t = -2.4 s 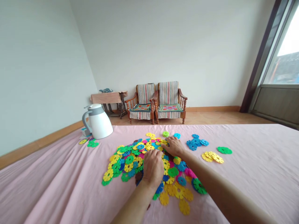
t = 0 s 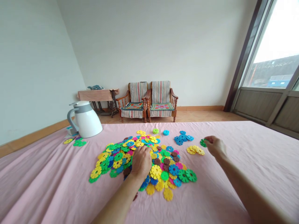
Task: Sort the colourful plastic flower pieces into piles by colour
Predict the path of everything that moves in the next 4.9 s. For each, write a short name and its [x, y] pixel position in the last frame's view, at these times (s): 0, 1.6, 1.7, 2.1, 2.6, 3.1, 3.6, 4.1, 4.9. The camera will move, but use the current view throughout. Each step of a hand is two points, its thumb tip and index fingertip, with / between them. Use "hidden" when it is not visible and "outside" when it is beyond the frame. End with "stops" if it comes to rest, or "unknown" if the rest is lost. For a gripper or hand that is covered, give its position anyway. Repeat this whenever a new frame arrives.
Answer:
green flower piece: [203, 142] [216, 147] stops
blue flower piece: [170, 149] [170, 149] [170, 149] [170, 149] [187, 135] [190, 138] stops
green flower piece: [192, 175] [192, 175] [192, 175] [192, 175] [192, 175] [192, 175] [192, 175] [197, 180] [207, 159]
right hand: [204, 140]/[204, 140] [177, 137]/[178, 135] [172, 143]/[172, 140] [168, 145]/[168, 142] [180, 131]/[181, 129] [181, 145]/[176, 146] [191, 177]/[186, 168] [199, 181]/[192, 175] [195, 160]/[194, 158]

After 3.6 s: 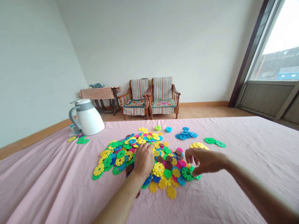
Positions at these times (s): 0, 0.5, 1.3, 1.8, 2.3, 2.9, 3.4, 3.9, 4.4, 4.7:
green flower piece: [196, 174] [200, 179] [210, 160] [216, 148] [216, 148] [216, 148] [216, 148] hidden hidden hidden
green flower piece: [188, 173] [188, 173] [188, 173] [189, 171] [198, 158] [208, 145] [208, 145] hidden hidden hidden
blue flower piece: hidden hidden hidden [185, 173] [185, 173] [185, 173] [186, 173] [194, 138] stops
right hand: [195, 175]/[189, 165] [202, 179]/[195, 172] [199, 158]/[197, 155] [193, 170]/[192, 167] [210, 142]/[207, 142] [190, 180]/[183, 170] [189, 174]/[182, 163] [203, 140]/[199, 138] [211, 144]/[208, 142] [195, 147]/[195, 144]

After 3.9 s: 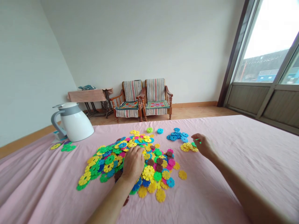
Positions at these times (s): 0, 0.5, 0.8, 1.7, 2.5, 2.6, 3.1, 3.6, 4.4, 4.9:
bunch of yellow flower pieces: [189, 147] [189, 147] [188, 147] [201, 158] stops
yellow flower piece: hidden hidden hidden [146, 158] [151, 160] [153, 159] [186, 151] [190, 155] stops
blue flower piece: hidden hidden hidden hidden hidden hidden hidden hidden [165, 159] [171, 154]
left hand: [141, 154]/[146, 150] [142, 154]/[146, 150] [142, 154]/[146, 151] [150, 156]/[150, 157] [154, 165]/[156, 157] [155, 164]/[157, 156] [190, 156]/[190, 148] [162, 158]/[163, 153] [147, 153]/[148, 155] [147, 154]/[148, 155]
right hand: [193, 140]/[190, 138] [201, 144]/[198, 142] [186, 148]/[185, 144] [177, 154]/[177, 157] [189, 171]/[195, 182] [192, 175]/[196, 185] [194, 176]/[196, 184] [194, 176]/[196, 186] [166, 164]/[162, 157] [169, 150]/[171, 151]

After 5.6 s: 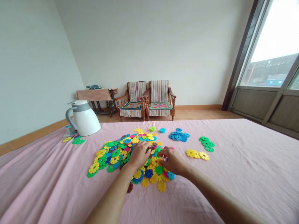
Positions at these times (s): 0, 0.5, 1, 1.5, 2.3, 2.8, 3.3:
yellow flower piece: [155, 161] [155, 161] [192, 152] stops
yellow flower piece: hidden hidden hidden hidden [153, 168] [165, 155] [200, 158]
left hand: [150, 149]/[151, 150] [150, 149]/[151, 150] [151, 149]/[151, 150] [147, 146]/[148, 147] [144, 145]/[146, 146] stops
right hand: [161, 161]/[157, 158] [157, 161]/[156, 157] [190, 148]/[191, 151] [163, 162]/[160, 163] [152, 178]/[151, 166] [165, 155]/[166, 159] [198, 149]/[199, 154]

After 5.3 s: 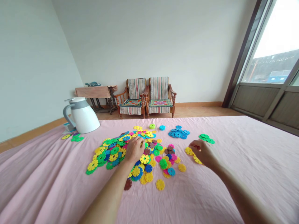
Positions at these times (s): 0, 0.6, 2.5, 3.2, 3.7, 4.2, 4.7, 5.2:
green flower piece: hidden hidden [152, 163] [176, 150] [193, 140] [198, 140] [204, 141] [204, 141]
left hand: [144, 143]/[145, 144] [144, 142]/[146, 144] [142, 142]/[145, 143] [142, 142]/[145, 144] [142, 142]/[145, 143] [137, 139]/[139, 140] [130, 138]/[132, 139] [133, 140]/[135, 140]
right hand: [189, 148]/[186, 150] [179, 156]/[168, 155] unknown

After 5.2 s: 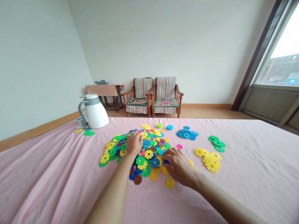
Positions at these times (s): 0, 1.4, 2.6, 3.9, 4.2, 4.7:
yellow flower piece: [149, 154] [149, 154] [195, 154] [205, 159] [205, 159] hidden
green flower piece: hidden hidden hidden [149, 166] [156, 166] [174, 147]
right hand: [166, 163]/[161, 162] [200, 153]/[199, 157] [195, 150]/[191, 150] [155, 168]/[151, 168] [158, 171]/[156, 167] [180, 146]/[179, 152]

